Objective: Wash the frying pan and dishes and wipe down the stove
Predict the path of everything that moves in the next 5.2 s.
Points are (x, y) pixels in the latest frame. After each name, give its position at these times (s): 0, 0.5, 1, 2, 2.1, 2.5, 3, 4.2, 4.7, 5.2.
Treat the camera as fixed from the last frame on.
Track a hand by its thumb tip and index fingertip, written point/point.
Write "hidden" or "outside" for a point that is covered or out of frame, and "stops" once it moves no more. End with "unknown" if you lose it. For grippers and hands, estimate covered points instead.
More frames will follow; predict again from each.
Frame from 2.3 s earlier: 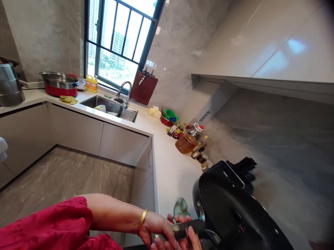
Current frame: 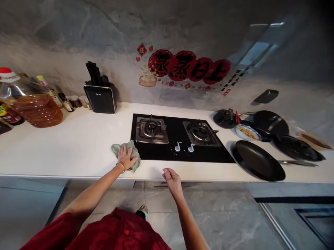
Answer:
green cleaning cloth: (127, 154) (121, 148) (133, 140) (151, 123) (152, 122) (166, 129) (141, 133) (155, 141) (116, 134) (139, 116)
black burner grate: (151, 128) (150, 132) (154, 131) (153, 113) (156, 115) (161, 115) (161, 115) (153, 115) (153, 129) (153, 131)
left hand: (135, 159)/(130, 148) (124, 149)/(125, 145) (135, 142)/(135, 136) unknown
right hand: (164, 169)/(161, 172) (157, 143)/(158, 147) (157, 125)/(158, 131) (160, 96)/(161, 99) (160, 96)/(160, 99) (162, 98)/(163, 101) (164, 99)/(164, 102) (162, 108)/(164, 112) (159, 132)/(160, 137) (157, 138)/(156, 143)

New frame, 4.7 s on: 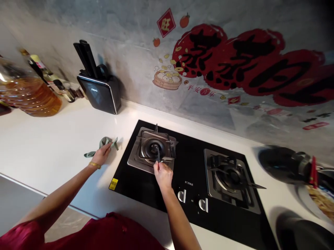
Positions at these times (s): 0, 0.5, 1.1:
green cleaning cloth: (103, 146) (141, 126) (130, 131)
left hand: (111, 149)/(113, 144) (142, 129)/(145, 126) (135, 135)/(138, 131)
right hand: (157, 162)/(157, 169) (152, 169)/(150, 175) (167, 209)/(163, 209)

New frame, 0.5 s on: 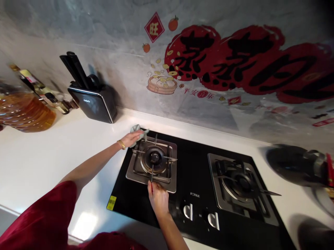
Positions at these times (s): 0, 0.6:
green cleaning cloth: (138, 134) (126, 140)
left hand: (138, 137)/(142, 133) (132, 143)/(135, 139)
right hand: (152, 183)/(150, 189) (171, 231)/(167, 229)

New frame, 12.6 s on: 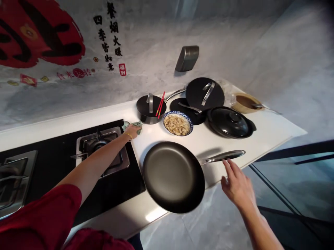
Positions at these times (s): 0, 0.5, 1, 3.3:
green cleaning cloth: (131, 128) (137, 139) (152, 186) (49, 183)
frying pan with steel handle: (174, 176) (181, 178) (179, 155) (89, 140)
left hand: (134, 132)/(140, 129) (144, 149)/(148, 141) (152, 206)/(154, 208) (55, 197)/(64, 176)
right hand: (224, 178)/(223, 163) (230, 196)/(228, 195) (234, 212)/(243, 217) (115, 235)/(124, 225)

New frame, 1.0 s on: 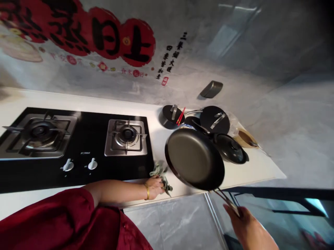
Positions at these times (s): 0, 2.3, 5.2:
green cleaning cloth: (161, 178) (85, 148) hidden
frying pan with steel handle: (194, 158) (129, 125) (129, 125)
left hand: (159, 192)/(159, 195) (88, 159)/(95, 146) unknown
right hand: (227, 205)/(232, 212) (128, 203)/(132, 201) outside

